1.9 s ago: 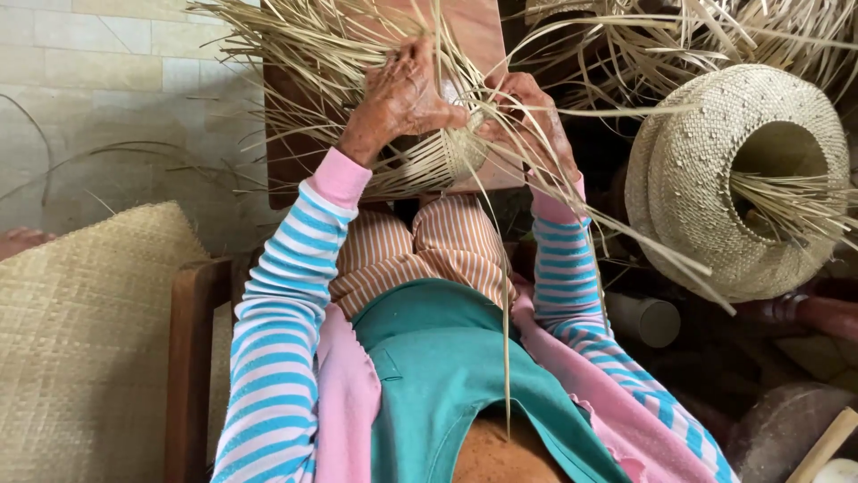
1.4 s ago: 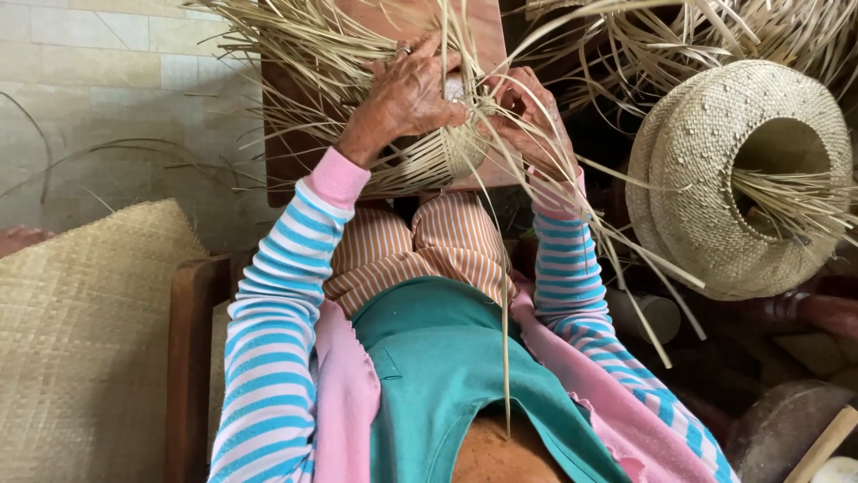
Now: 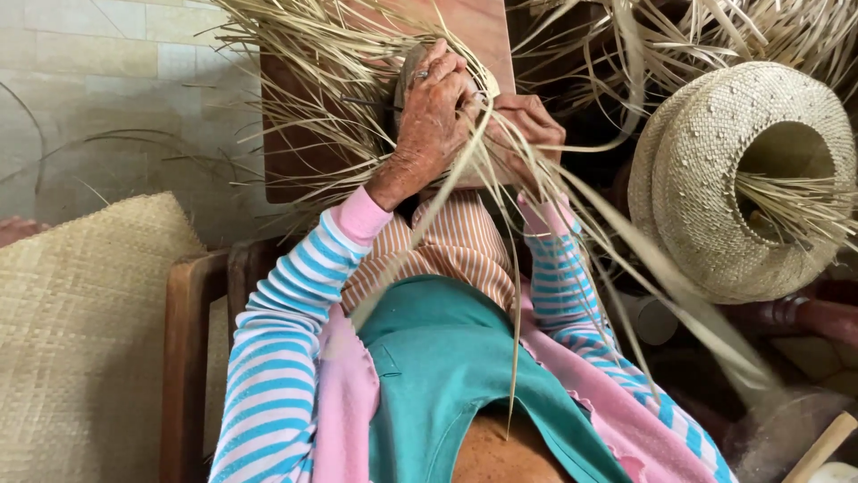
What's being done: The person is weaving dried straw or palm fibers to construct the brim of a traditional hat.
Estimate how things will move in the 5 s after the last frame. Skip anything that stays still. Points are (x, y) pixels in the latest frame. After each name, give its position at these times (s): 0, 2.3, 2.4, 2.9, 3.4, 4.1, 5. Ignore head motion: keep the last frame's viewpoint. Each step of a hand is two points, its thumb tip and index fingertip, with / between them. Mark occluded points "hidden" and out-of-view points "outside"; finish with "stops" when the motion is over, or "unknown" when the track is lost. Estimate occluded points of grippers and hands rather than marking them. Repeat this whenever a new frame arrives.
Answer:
partly woven straw piece on a round form: (442, 113) (460, 105) (461, 104) (459, 104) (450, 96) (446, 110) (441, 107)
left hand: (471, 99)/(463, 104) (514, 141)/(513, 114) (507, 138)/(511, 116) (524, 143)/(499, 131) (521, 147)/(498, 136) (516, 158)/(497, 144) (434, 123)/(422, 112)
right hand: (499, 138)/(492, 114) (506, 135)/(502, 139) (515, 114)/(511, 117) (517, 81)/(501, 81) (515, 79)/(502, 85) (483, 96)/(490, 96) (510, 121)/(510, 107)

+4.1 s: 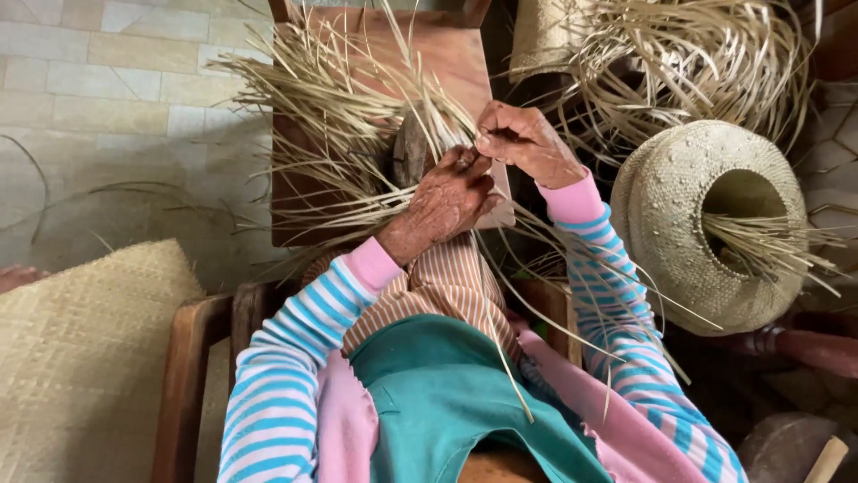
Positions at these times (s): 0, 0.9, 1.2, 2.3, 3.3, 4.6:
partly woven straw piece on a round form: (440, 156) (435, 153) (433, 152) (427, 163) (422, 163) (432, 159)
left hand: (502, 196)/(485, 185) (429, 167)/(419, 158) (429, 171)/(416, 142) (436, 171)/(425, 144) (429, 172)/(425, 135) (435, 164)/(420, 136)
right hand: (472, 143)/(478, 144) (495, 165)/(494, 154) (458, 191)/(476, 141) (460, 160)/(435, 168) (421, 168)/(426, 159) (445, 169)/(446, 167)

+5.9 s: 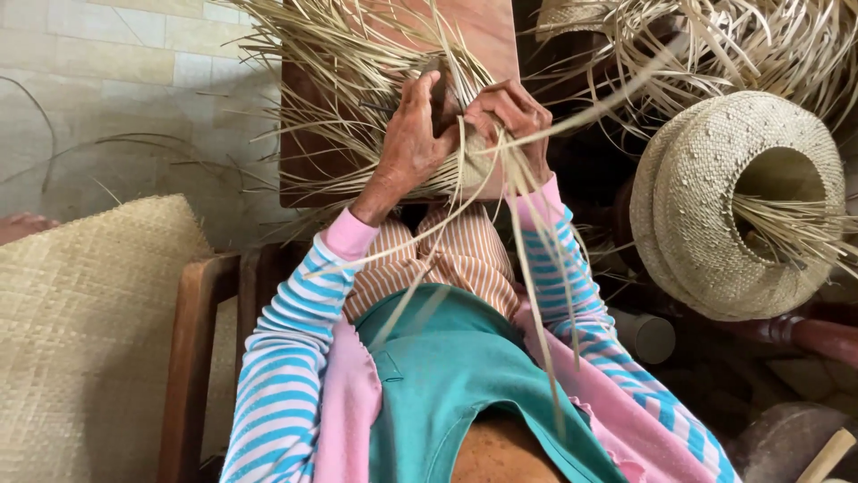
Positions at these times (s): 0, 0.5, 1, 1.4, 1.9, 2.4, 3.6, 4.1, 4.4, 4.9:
left hand: (474, 122)/(435, 73) (492, 133)/(479, 48) (467, 115)/(461, 124) (485, 116)/(470, 115) (510, 122)/(475, 116) (480, 113)/(474, 105) (485, 113)/(487, 78) (481, 109)/(476, 97) (492, 101)/(478, 110) (494, 103)/(482, 105)
right hand: (494, 108)/(476, 119) (490, 121)/(472, 65) (484, 135)/(490, 134) (480, 117)/(483, 105) (517, 137)/(524, 135) (492, 103)/(498, 97) (503, 118)/(513, 101) (501, 86)/(496, 86) (508, 107)/(507, 108) (501, 97)/(505, 93)

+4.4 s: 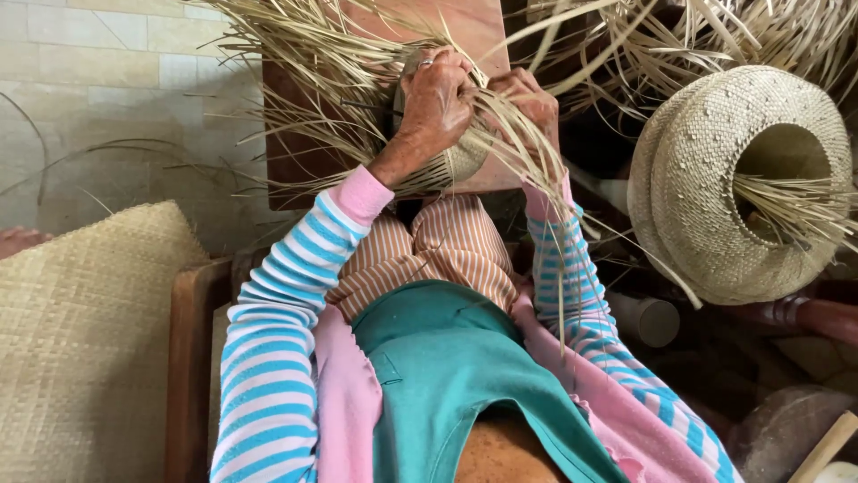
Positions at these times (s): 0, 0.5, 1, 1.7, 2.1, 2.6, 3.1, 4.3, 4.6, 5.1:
partly woven straw piece on a round form: (440, 115) (443, 115) (447, 117) (449, 114) (450, 114) (455, 121) (468, 117) (451, 113) stops
left hand: (481, 95)/(467, 105) (483, 98)/(471, 100) (499, 100)/(457, 57) (494, 97)/(472, 75) (473, 88)/(479, 97) (461, 31)/(457, 48) (443, 135)/(487, 64) (519, 145)/(500, 110) (519, 145)/(497, 111) (457, 90)/(473, 87)
right hand: (497, 103)/(496, 104) (490, 91)/(494, 86) (527, 78)/(519, 88) (500, 104)/(500, 99) (539, 121)/(512, 86) (581, 127)/(512, 150) (543, 140)/(501, 177) (501, 83)/(504, 93) (501, 79)/(502, 88) (504, 114)/(503, 92)

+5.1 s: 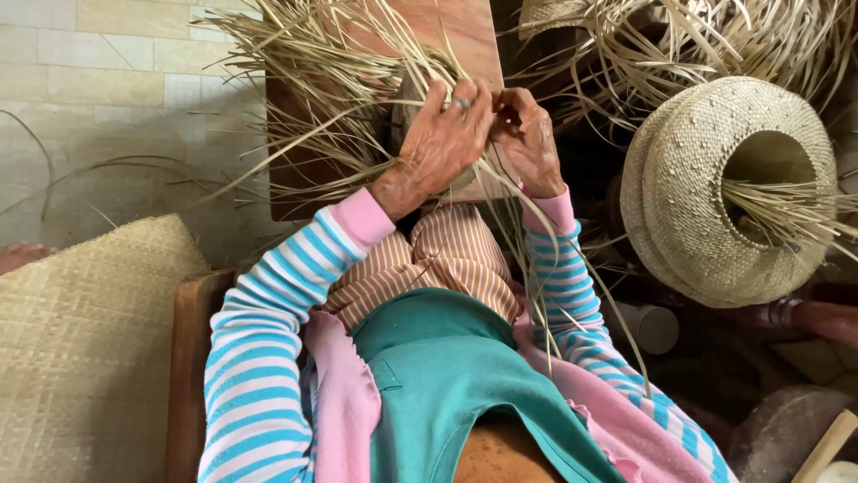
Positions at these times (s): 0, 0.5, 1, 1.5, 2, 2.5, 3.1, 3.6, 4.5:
partly woven straw piece on a round form: (440, 123) (443, 124) (435, 126) (433, 125) (427, 129) (427, 127) (420, 131) (421, 130) (427, 133)
left hand: (446, 102)/(461, 99) (469, 91)/(464, 95) (418, 117)/(420, 122) (425, 134)/(413, 111) (422, 133)/(413, 113) (417, 136)/(412, 114) (419, 135)/(412, 113) (438, 133)/(421, 115) (436, 126)/(417, 97)
right hand: (491, 123)/(490, 104) (489, 119)/(486, 104) (475, 118)/(469, 104) (479, 120)/(471, 102) (436, 184)/(438, 130) (471, 115)/(476, 81) (420, 121)/(423, 118) (428, 115)/(430, 103) (448, 117)/(472, 85)

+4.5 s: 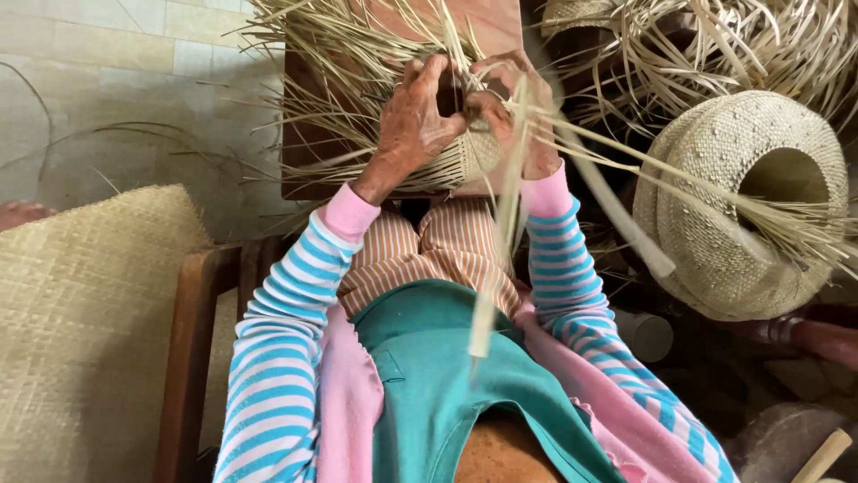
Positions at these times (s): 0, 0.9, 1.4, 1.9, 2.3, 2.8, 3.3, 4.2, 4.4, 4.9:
left hand: (467, 111)/(450, 79) (484, 116)/(435, 45) (478, 108)/(484, 60) (471, 94)/(476, 94) (479, 96)/(477, 105) (489, 94)/(476, 104) (478, 102)/(481, 95) (478, 98)/(475, 58) (493, 103)/(475, 55) (495, 99)/(484, 67)
right hand: (478, 103)/(507, 72) (488, 119)/(492, 76) (489, 113)/(505, 81) (536, 106)/(526, 94) (542, 107)/(513, 88) (494, 93)/(496, 85) (502, 86)/(501, 87) (522, 113)/(530, 90) (516, 110)/(537, 82) (524, 74)/(507, 72)

